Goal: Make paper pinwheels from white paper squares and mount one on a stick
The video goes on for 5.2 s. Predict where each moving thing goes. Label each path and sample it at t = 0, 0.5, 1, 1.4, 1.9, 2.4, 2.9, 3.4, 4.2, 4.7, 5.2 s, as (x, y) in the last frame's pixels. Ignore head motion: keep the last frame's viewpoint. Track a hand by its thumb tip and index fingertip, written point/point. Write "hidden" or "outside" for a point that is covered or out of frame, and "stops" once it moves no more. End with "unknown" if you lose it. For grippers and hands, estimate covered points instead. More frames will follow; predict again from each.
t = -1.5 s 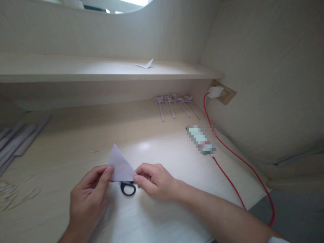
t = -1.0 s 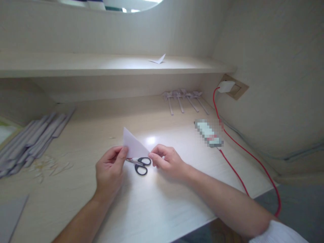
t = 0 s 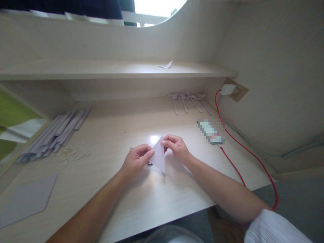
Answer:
creased white paper square: (158, 155) (158, 153) (154, 149) (150, 144) (153, 145) (157, 150) (154, 149) (156, 150) (150, 142) (143, 138) (143, 137)
black-handled scissors: (149, 163) (149, 163) (149, 163) (149, 163) (149, 163) (149, 163) (149, 163) (149, 163) (149, 163) (147, 154) (158, 156)
left hand: (157, 151)/(154, 158) (153, 148)/(150, 156) (143, 143)/(148, 149) (147, 148)/(146, 150) (148, 148)/(148, 150) (147, 148)/(147, 149) (147, 144)/(143, 146) (151, 147)/(149, 148) (143, 144)/(142, 149) (137, 140)/(136, 146) (138, 140)/(136, 144)
right hand: (160, 141)/(162, 146) (162, 137)/(163, 142) (161, 137)/(163, 143) (158, 141)/(158, 136) (156, 142)/(154, 143) (158, 145)/(157, 146) (157, 150)/(155, 145) (158, 149)/(156, 142) (159, 145)/(159, 136) (150, 164)/(152, 155) (161, 161)/(166, 161)

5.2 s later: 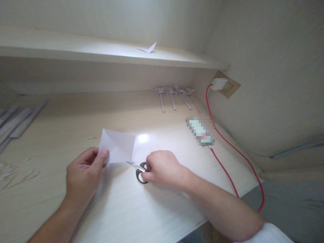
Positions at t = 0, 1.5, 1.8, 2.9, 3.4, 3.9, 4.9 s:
creased white paper square: (117, 146) (108, 142) (108, 143) (131, 157) (99, 147) (89, 144) (94, 146)
black-handled scissors: (139, 169) (139, 146) (133, 154) (139, 163) (106, 179) (92, 200) (93, 198)
left hand: (109, 152)/(107, 157) (101, 150)/(100, 154) (100, 149)/(99, 155) (128, 163)/(128, 169) (91, 153)/(89, 168) (82, 152)/(77, 168) (88, 153)/(85, 171)
right hand: (143, 175)/(150, 173) (144, 152)/(147, 146) (136, 152)/(145, 150) (141, 155)/(148, 152) (131, 165)/(136, 164) (120, 195)/(132, 192) (118, 198)/(137, 190)

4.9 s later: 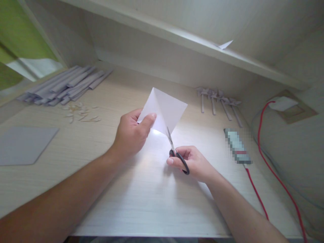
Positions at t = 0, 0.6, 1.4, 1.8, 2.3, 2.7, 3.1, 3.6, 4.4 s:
left hand: (155, 116)/(149, 129) (158, 122)/(151, 134) (161, 123)/(152, 135) (161, 123)/(152, 135) (161, 123)/(152, 135) (161, 122)/(152, 133) (161, 122)/(152, 133) (164, 125)/(153, 136) (166, 126)/(155, 138)
right hand: (165, 164)/(175, 167) (166, 163)/(174, 167) (165, 164)/(174, 166) (165, 162)/(174, 166) (166, 159)/(174, 166) (166, 160)/(177, 165) (166, 158)/(177, 165) stops

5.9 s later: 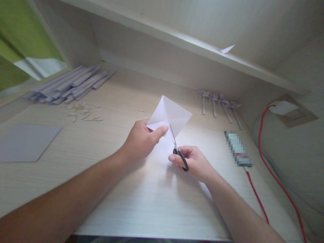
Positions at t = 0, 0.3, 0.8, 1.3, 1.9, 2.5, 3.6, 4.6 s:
creased white paper square: (169, 118) (156, 106) (173, 135) (173, 142) (174, 129) (162, 113) stops
black-handled scissors: (177, 148) (174, 151) (202, 132) (198, 135) (197, 134) (177, 148) stops
left hand: (170, 128)/(158, 138) (156, 115)/(152, 122) (167, 140)/(168, 139) (169, 139)/(172, 137) (170, 131)/(163, 142) (158, 118)/(153, 129) stops
right hand: (167, 157)/(177, 165) (165, 166)/(178, 168) (189, 135)/(187, 134) (183, 141)/(185, 147) (186, 137)/(184, 144) (169, 160)/(177, 166) (168, 160)/(180, 167) (168, 159)/(181, 167)

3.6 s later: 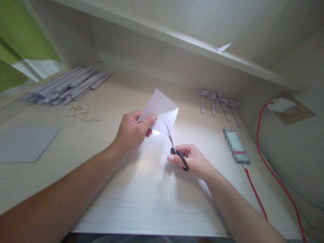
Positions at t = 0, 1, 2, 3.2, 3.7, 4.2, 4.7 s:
creased white paper square: (160, 113) (160, 113) (163, 118) (164, 118) (164, 119) (149, 101) (169, 151)
black-handled scissors: (174, 148) (174, 147) (175, 146) (175, 146) (175, 146) (178, 145) (192, 135)
left hand: (156, 118)/(151, 129) (156, 117)/(151, 129) (161, 121)/(154, 133) (161, 122)/(155, 134) (162, 122)/(156, 134) (147, 106)/(144, 115) (168, 146)/(164, 146)
right hand: (165, 158)/(178, 165) (166, 157)/(179, 165) (166, 157)/(179, 163) (167, 154)/(179, 163) (167, 154)/(179, 162) (168, 151)/(180, 158) (179, 146)/(181, 144)

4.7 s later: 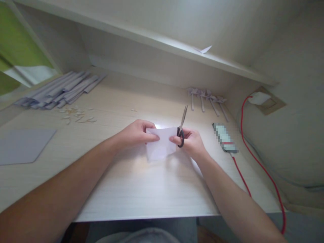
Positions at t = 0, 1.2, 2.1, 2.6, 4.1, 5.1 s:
creased white paper square: (161, 143) (143, 109) (145, 114) stops
black-handled scissors: (181, 128) (164, 140) (162, 144) stops
left hand: (160, 138)/(157, 139) (140, 115)/(134, 125) (142, 118)/(137, 129) stops
right hand: (169, 138)/(172, 136) (157, 151)/(162, 155) (155, 156)/(162, 161) (154, 156)/(163, 160) (155, 156)/(166, 159) (154, 155)/(171, 158)

